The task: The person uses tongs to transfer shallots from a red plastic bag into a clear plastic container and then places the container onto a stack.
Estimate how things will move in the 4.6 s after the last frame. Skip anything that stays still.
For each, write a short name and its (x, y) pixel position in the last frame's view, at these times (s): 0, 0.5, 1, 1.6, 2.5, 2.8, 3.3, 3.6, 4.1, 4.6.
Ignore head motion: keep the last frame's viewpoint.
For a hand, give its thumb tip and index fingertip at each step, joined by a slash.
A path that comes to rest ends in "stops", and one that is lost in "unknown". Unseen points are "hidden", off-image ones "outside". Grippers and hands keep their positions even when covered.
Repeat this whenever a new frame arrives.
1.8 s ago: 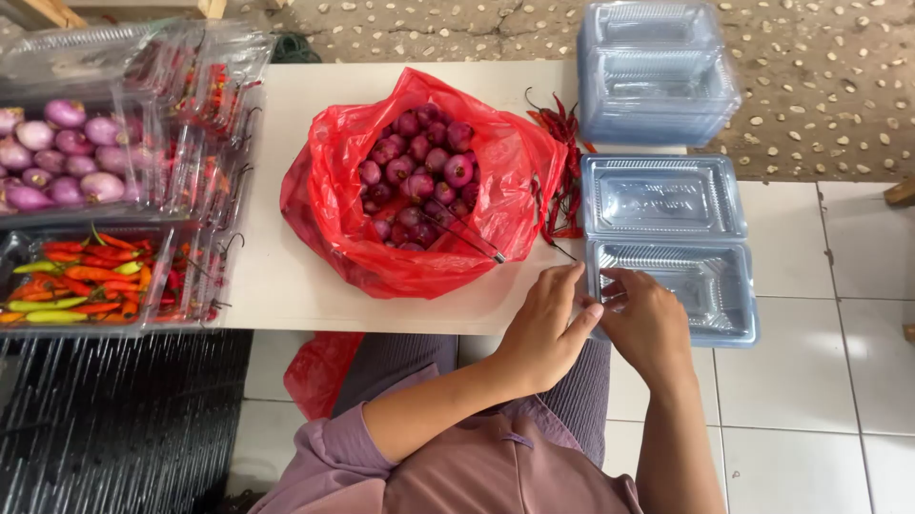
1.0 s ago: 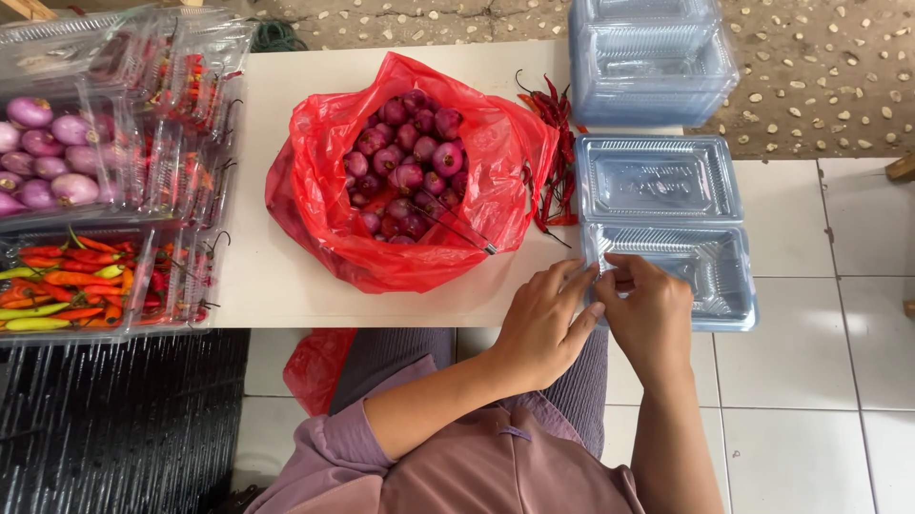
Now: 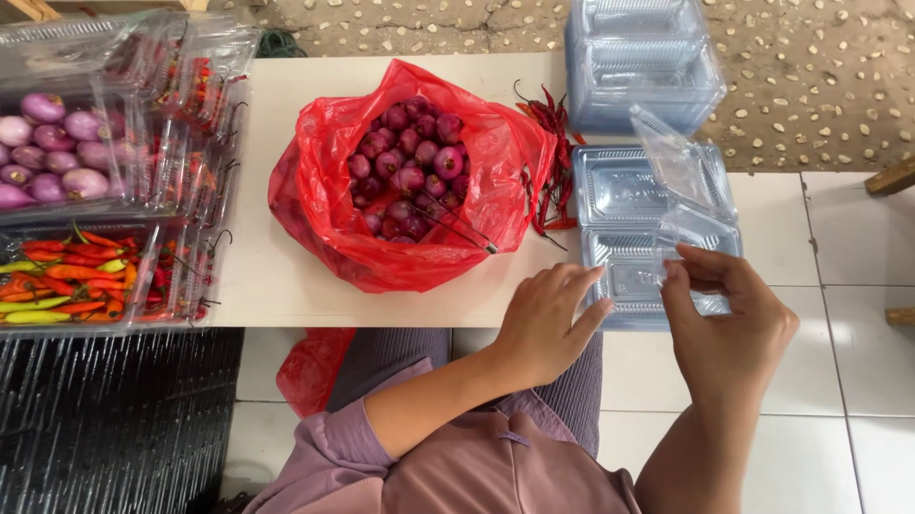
clear plastic clamshell container: (689, 203) (677, 243) (218, 155) outside (232, 83) (223, 80) (227, 88) (219, 88) stops
metal tongs: (457, 227) (457, 227) (457, 227) (457, 227) (419, 234) (439, 179) (429, 179) (383, 199) (403, 203) (413, 133)
left hand: (608, 302)/(603, 270) (587, 250)/(630, 235) (187, 172)/(216, 152) (14, 176)/(24, 109) (231, 126)/(243, 97) (232, 134)/(237, 100) (235, 132)/(243, 101) (228, 134)/(236, 99) stops
right hand: (681, 268)/(680, 254) (549, 342)/(579, 318) (437, 272)/(427, 263) (292, 222)/(246, 181) (396, 244)/(396, 219) (409, 176)/(412, 163) (401, 180)/(406, 167) (351, 195)/(352, 184) (374, 205)/(375, 185) (390, 133)/(395, 129)

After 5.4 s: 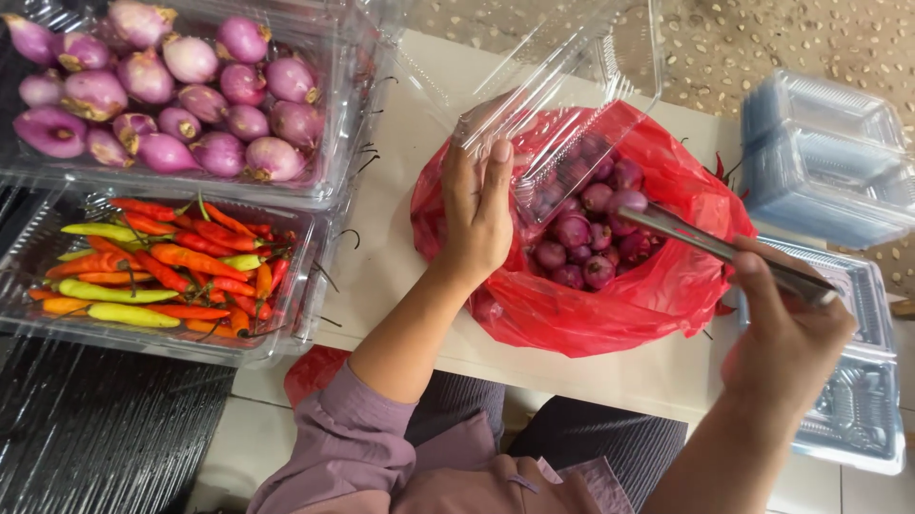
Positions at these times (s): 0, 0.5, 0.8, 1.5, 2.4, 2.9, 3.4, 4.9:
clear plastic clamshell container: (560, 103) (672, 129) (676, 124) (637, 99) (604, 88) (606, 88) (598, 85) (638, 157)
metal tongs: (726, 253) (739, 290) (745, 310) (852, 293) (662, 218) (663, 218) (728, 239) (724, 261)
purple shallot: (626, 210) (619, 211) (620, 209) (569, 187) (564, 174) (565, 171) (564, 173) (568, 223)
purple shallot: hidden hidden hidden hidden hidden hidden (628, 185) (558, 185)
left hand: (501, 147)/(512, 114) (565, 142)/(588, 104) (572, 113)/(613, 79) (522, 103)/(565, 62) (505, 98)/(522, 53) (486, 123)/(502, 90) (489, 113)/(488, 87) (534, 134)/(537, 113)
right hand: (741, 252)/(755, 245) (751, 313)/(766, 281) (717, 322)/(744, 292) (878, 331)/(884, 318) (616, 201)/(638, 193) (616, 208)/(637, 194) (731, 239)/(743, 228) (712, 261)/(729, 247)

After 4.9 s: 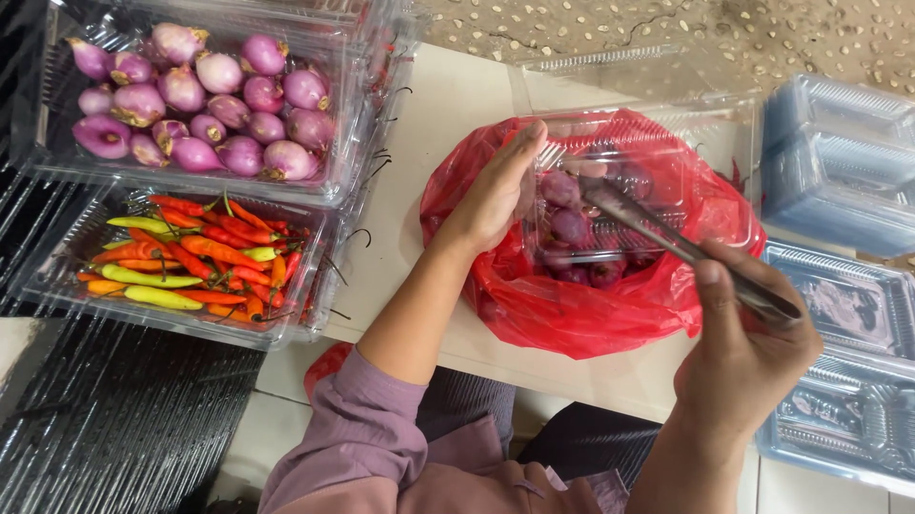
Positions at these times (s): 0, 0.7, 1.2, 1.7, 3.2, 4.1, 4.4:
clear plastic clamshell container: (638, 160) (607, 103) (601, 100) (600, 100) (644, 179) (648, 174) (634, 169)
metal tongs: (686, 250) (692, 207) (647, 184) (700, 207) (616, 253) (600, 249) (609, 262)
purple shallot: (569, 226) (549, 178) (548, 177) (550, 177) (564, 240) (566, 237) (564, 228)
purple shallot: (559, 188) (525, 145) (523, 144) (524, 144) (561, 202) (562, 199) (557, 190)
left hand: (534, 138)/(540, 119) (476, 94)/(532, 70) (473, 94)/(528, 68) (472, 100)/(513, 78) (541, 144)/(547, 127) (541, 133)/(566, 125) (531, 126)/(541, 120)
right hand: (703, 260)/(721, 246) (673, 203)/(687, 190) (621, 182)/(618, 165) (679, 204)/(692, 192) (626, 287)/(618, 277) (634, 289)/(593, 275) (674, 327)/(611, 291)

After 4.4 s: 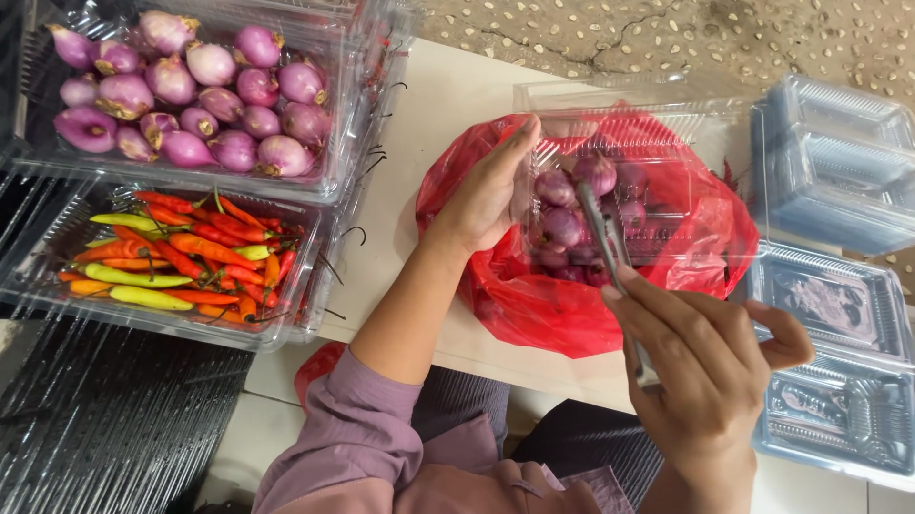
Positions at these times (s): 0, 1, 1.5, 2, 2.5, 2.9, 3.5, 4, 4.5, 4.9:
clear plastic clamshell container: (632, 168) (612, 104) (610, 103) (596, 104) (616, 133) (604, 116) (596, 98) stops
metal tongs: (612, 263) (831, 247) (666, 194) (744, 248) (695, 241) (714, 250) (771, 263) (668, 267) (652, 292) (626, 278)
purple shallot: (562, 227) (548, 183) (555, 179) (551, 176) (558, 200) (553, 186) (542, 173) stops
purple shallot: (555, 188) (527, 148) (531, 146) (526, 144) (540, 163) (532, 151) (517, 142) stops
purple shallot: (595, 176) (536, 107) (536, 103) (529, 102) (555, 124) (540, 111) (520, 97) (521, 99) stops
purple shallot: hidden hidden hidden (633, 216) (598, 181) (592, 171) (574, 148) stops
left hand: (531, 124)/(538, 118) (489, 110)/(532, 92) (488, 111)/(528, 87) (489, 115)/(518, 85) (516, 125)/(549, 105) (501, 121)/(532, 94) (480, 111)/(510, 79) (482, 115)/(511, 82) (485, 116)/(518, 85) (489, 115)/(518, 85)
right hand: (677, 328)/(614, 292) (894, 288)/(894, 285) (640, 185)/(655, 184) (758, 250)/(773, 242) (721, 255)/(729, 238) (731, 270)/(753, 253) (786, 271)/(803, 261) (661, 259)/(674, 251) (630, 272)/(644, 273) (612, 272)/(632, 275)

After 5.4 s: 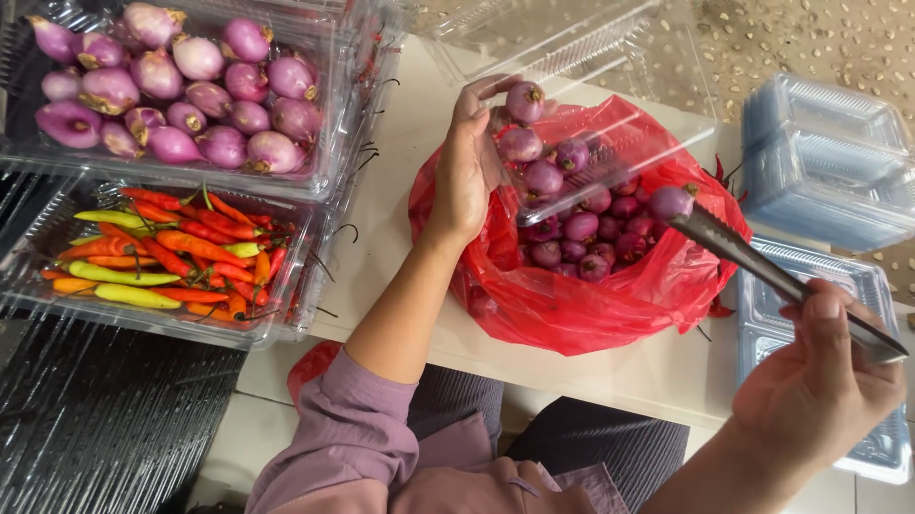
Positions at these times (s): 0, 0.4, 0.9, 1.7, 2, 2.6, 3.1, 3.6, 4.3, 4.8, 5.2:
clear plastic clamshell container: (589, 103) (626, 140) (600, 100) (606, 107) (604, 105) (613, 131) (613, 125) (607, 115) stops
metal tongs: (786, 283) (702, 228) (729, 251) (668, 237) (674, 243) (740, 245) (740, 263) (756, 268) (705, 239) (707, 204) (710, 189)
purple shallot: (542, 178) (553, 208) (540, 177) (545, 183) (547, 183) (547, 199) (545, 196) (541, 189) stops
purple shallot: (520, 144) (542, 171) (516, 143) (523, 148) (525, 149) (533, 162) (529, 159) (523, 151) stops
purple shallot: (525, 100) (562, 131) (522, 99) (530, 103) (533, 104) (547, 121) (543, 118) (534, 108) stops
purple shallot: (572, 154) (593, 199) (574, 160) (580, 165) (581, 166) (583, 189) (581, 185) (576, 176) stops
purple shallot: (671, 204) (583, 166) (555, 127) (563, 133) (564, 133) (573, 154) (569, 151) (562, 142) stops
purple shallot: hidden hidden hidden hidden hidden (635, 180) (614, 171) (607, 154) stops
left hand: (486, 112)/(515, 83) (519, 124)/(557, 112) (475, 110)/(513, 81) (482, 108)/(522, 86) (486, 113)/(523, 86) (506, 121)/(543, 102) (501, 115)/(540, 97) (489, 113)/(528, 90) stops
right hand: (828, 298)/(827, 296) (721, 238)/(739, 227) (744, 251)/(755, 248) (656, 229)/(671, 234) (656, 232)/(670, 233) (775, 264)/(783, 252) (758, 280)/(777, 264) (764, 267)/(780, 264) (683, 226)/(696, 235) (686, 206)/(692, 195) (678, 185)/(697, 179)

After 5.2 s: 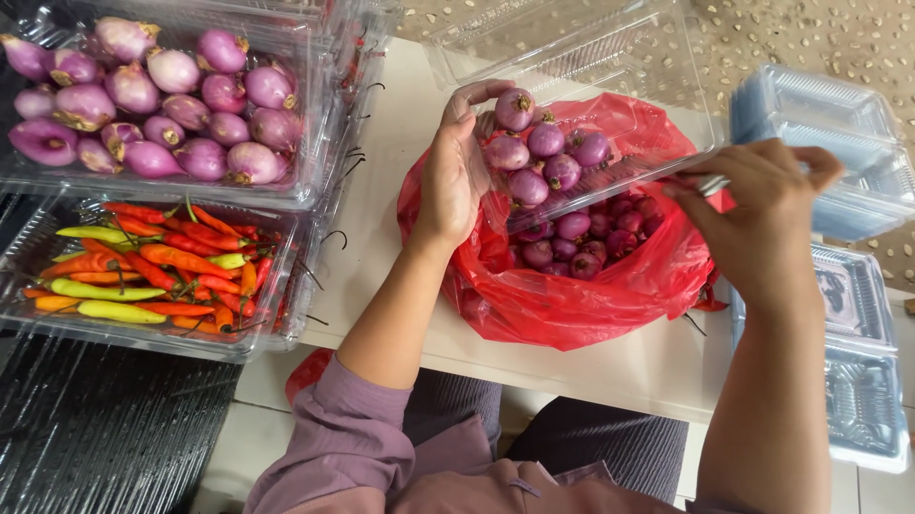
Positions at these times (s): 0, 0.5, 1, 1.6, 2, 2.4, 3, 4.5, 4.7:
clear plastic clamshell container: (586, 107) (577, 101) (578, 100) (576, 100) (571, 101) (593, 136) (595, 143) (574, 95) (577, 93)
metal tongs: (693, 184) (707, 162) (676, 157) (624, 190) (720, 194) (765, 184) (670, 214) hidden (712, 199)
purple shallot: (528, 187) (523, 179) (524, 179) (522, 178) (522, 176) (532, 202) (531, 210) (518, 171) (521, 171)
purple shallot: (506, 151) (500, 145) (500, 146) (498, 145) (498, 145) (517, 165) (520, 172) (492, 139) (494, 139)
purple shallot: (513, 109) (504, 100) (504, 101) (501, 102) (499, 102) (532, 125) (536, 132) (494, 94) (496, 93)
purple shallot: (562, 171) (556, 159) (558, 161) (555, 160) (553, 159) (568, 193) (567, 203) (550, 153) (552, 149)
purple shallot: (545, 138) (538, 127) (538, 129) (535, 128) (534, 128) (558, 158) (558, 169) (530, 122) (531, 119)
purple shallot: (589, 147) (583, 134) (583, 135) (581, 134) (579, 134) (596, 176) (603, 194) (582, 130) (584, 127)
pale purple shallot: hidden hidden hidden hidden (619, 188) (631, 155) (601, 158) (562, 101) (562, 98)
left hand: (471, 116)/(508, 90) (457, 111)/(491, 82) (457, 111)/(491, 84) (453, 112)/(491, 84) (453, 109)/(490, 84) (490, 122)/(527, 106) (498, 129)/(535, 113) (453, 105)/(487, 69) (452, 106)/(483, 71)
right hand: (662, 181)/(680, 174) (706, 156)/(708, 152) (644, 162)/(659, 162) (606, 191)/(611, 180) (722, 192)/(735, 188) (788, 189)/(800, 177) (662, 224)/(674, 226) unknown

